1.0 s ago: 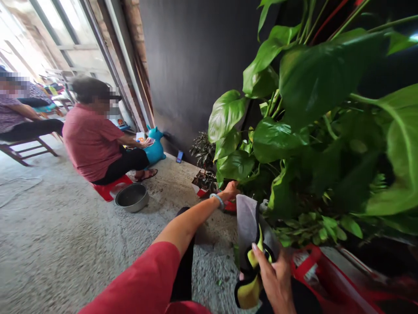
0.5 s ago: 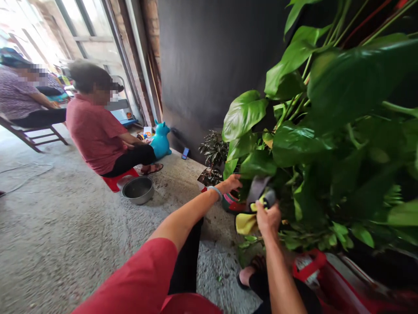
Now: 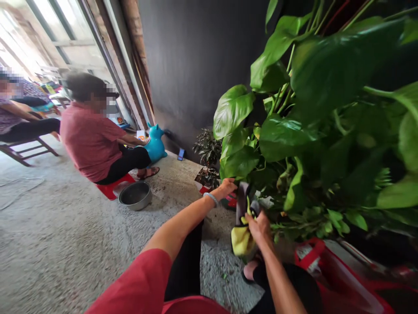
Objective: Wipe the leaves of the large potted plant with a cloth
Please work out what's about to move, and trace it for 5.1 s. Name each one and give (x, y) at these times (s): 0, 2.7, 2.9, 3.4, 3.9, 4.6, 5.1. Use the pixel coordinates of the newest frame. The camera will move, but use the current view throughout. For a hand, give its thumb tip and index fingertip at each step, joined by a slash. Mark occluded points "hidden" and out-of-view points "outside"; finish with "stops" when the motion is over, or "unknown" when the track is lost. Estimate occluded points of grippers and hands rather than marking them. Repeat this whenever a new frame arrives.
gray and yellow cloth: (246, 220) (255, 188) (271, 219) (261, 217) (253, 214) (232, 203) (230, 204)
left hand: (239, 188)/(238, 186) (235, 174)/(241, 172) (236, 176)/(240, 178) (231, 172)/(239, 169) (230, 176)/(230, 176) (223, 170)/(224, 170) (222, 171)/(223, 172)
right hand: (249, 209)/(256, 207) (254, 195)/(270, 190) (263, 205)/(279, 204) unknown

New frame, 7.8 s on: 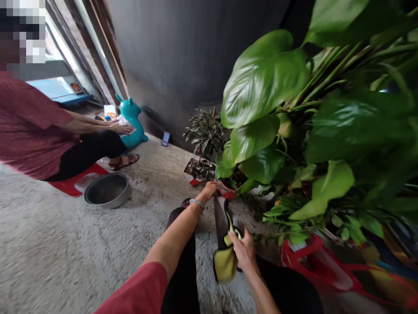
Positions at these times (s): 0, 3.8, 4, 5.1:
gray and yellow cloth: (225, 238) hidden (393, 234) outside
left hand: (223, 184)/(221, 185) (233, 145)/(231, 144) (250, 164)/(247, 160) (283, 206)/(281, 202)

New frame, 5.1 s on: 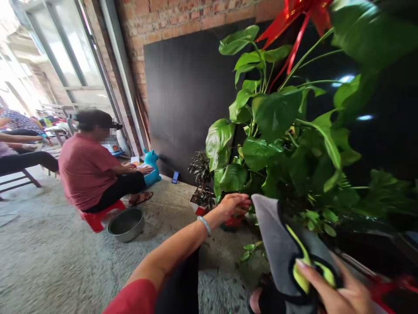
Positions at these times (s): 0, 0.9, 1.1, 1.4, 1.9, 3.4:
gray and yellow cloth: (293, 257) (293, 165) (252, 213) (306, 274) (285, 252) (269, 247)
left hand: (247, 199)/(248, 198) (246, 160)/(245, 162) (239, 163)/(241, 165) (255, 205)/(253, 195) (249, 197)/(251, 198) (247, 206)/(248, 208)
right hand: (296, 256)/(299, 250) (295, 169)/(308, 158) (257, 210)/(261, 196) (311, 270)/(314, 263) (296, 229)/(295, 229) (269, 227)/(271, 224)

